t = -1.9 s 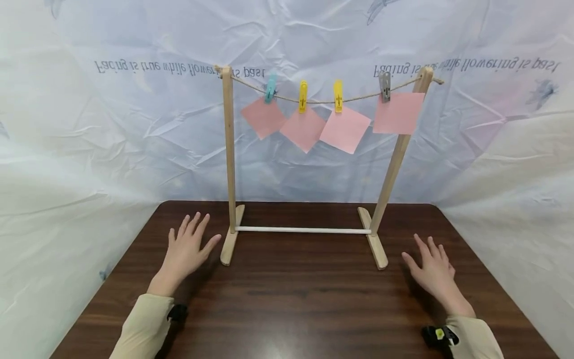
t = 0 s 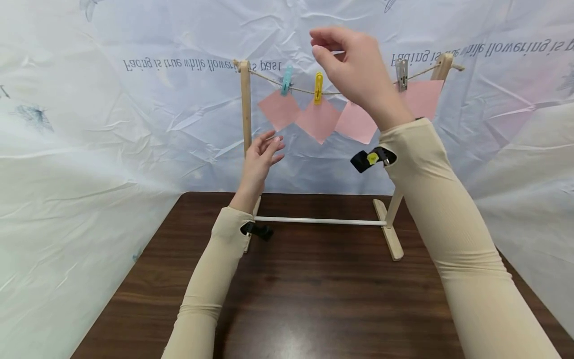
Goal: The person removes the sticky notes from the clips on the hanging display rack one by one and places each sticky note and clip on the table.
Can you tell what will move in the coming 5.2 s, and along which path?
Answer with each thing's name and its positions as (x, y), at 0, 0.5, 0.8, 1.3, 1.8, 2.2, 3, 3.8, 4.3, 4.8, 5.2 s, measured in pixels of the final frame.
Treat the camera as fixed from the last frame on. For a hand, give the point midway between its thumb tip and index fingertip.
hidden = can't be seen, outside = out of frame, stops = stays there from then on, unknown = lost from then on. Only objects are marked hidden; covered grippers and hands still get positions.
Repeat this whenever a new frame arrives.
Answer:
pink sticky note: (279, 110) (279, 110) (279, 110) (278, 114) (279, 115) (279, 115) (277, 114) (265, 114) (261, 119) (223, 125) (197, 143)
light blue clothespin: (287, 81) (287, 81) (287, 81) (285, 86) (285, 88) (285, 83) (284, 69) (309, 67) (356, 71) (419, 91) (467, 116)

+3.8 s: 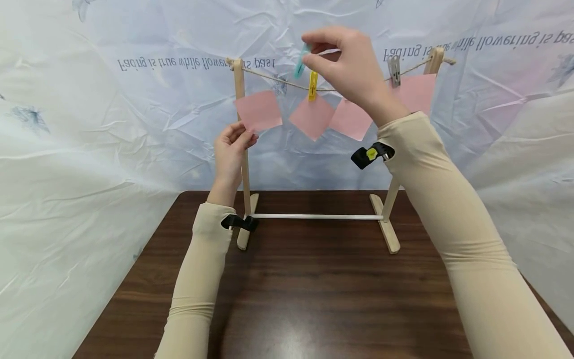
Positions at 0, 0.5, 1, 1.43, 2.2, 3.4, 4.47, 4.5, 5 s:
pink sticky note: (259, 112) (256, 116) (219, 123) (193, 141) (190, 170) (208, 206) (218, 223) (219, 223) (224, 226)
light blue clothespin: (301, 64) (348, 67) (410, 86) (458, 110) (480, 156) (422, 225) (406, 247) stops
left hand: (252, 124) (240, 121) (206, 132) (183, 151) (179, 179) (194, 211) (205, 228) (205, 228) (211, 231)
right hand: (306, 44) (354, 49) (419, 69) (472, 92) (486, 143) (425, 218) (407, 243) stops

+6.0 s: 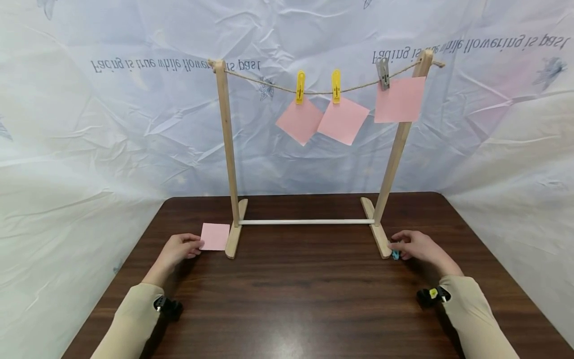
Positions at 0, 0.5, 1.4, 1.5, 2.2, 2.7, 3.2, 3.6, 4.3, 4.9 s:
pink sticky note: (214, 236) (213, 237) (216, 240) (215, 240) (216, 241) (215, 242) (216, 243) (209, 251) stops
left hand: (202, 245) (201, 245) (198, 245) (198, 245) (196, 245) (195, 246) (196, 246) (202, 239) (226, 221) (252, 213)
right hand: (396, 244) (393, 242) (393, 242) (393, 242) (393, 243) (393, 243) (394, 243) (397, 239) (392, 222) (372, 210)

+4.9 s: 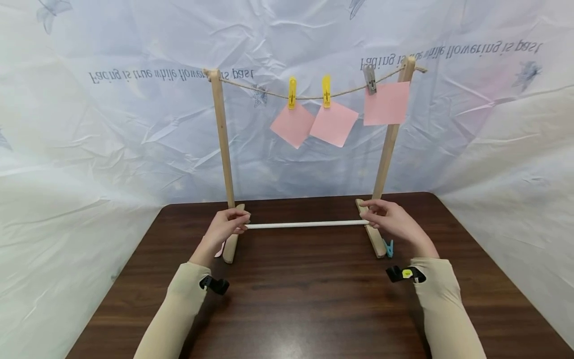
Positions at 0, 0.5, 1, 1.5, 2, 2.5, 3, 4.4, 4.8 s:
left hand: (249, 217) (265, 199) (272, 179) (275, 165) (281, 158) (286, 151) (287, 148) (295, 146) (293, 146)
right hand: (365, 210) (346, 198) (335, 167) (332, 123) (325, 96) (312, 77) (302, 72) (289, 93) (288, 86)

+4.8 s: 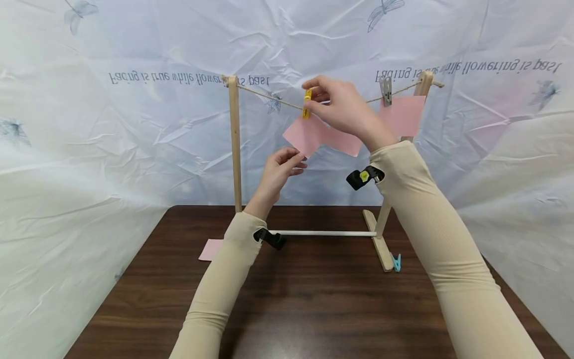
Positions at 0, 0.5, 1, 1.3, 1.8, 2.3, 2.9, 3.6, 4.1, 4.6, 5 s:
pink sticky note: (305, 135) (305, 135) (304, 135) (303, 134) (295, 138) (290, 141) (284, 144) (240, 128) (194, 124) (173, 137) (164, 155)
yellow clothespin: (307, 104) (306, 105) (305, 108) (305, 106) (304, 101) (307, 97) (329, 97) (377, 87) (410, 99) (430, 122) (443, 143)
left hand: (306, 154) (305, 153) (305, 153) (303, 153) (295, 158) (289, 162) (279, 164) (230, 146) (184, 143) (160, 155) (148, 172)
right hand: (305, 94) (306, 97) (305, 99) (306, 97) (305, 92) (311, 89) (331, 88) (379, 73) (413, 85) (434, 109) (446, 131)

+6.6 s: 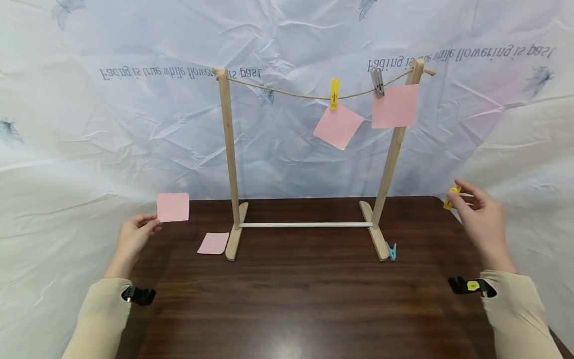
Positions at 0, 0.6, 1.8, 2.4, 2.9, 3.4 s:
pink sticky note: (173, 207) (180, 220) (183, 234) stops
yellow clothespin: (452, 197) (446, 207) (429, 217) (414, 236) (412, 248) (410, 250)
left hand: (157, 218) (164, 230) (163, 244) stops
right hand: (459, 187) (453, 196) (432, 207) (416, 226) (413, 241) (411, 244)

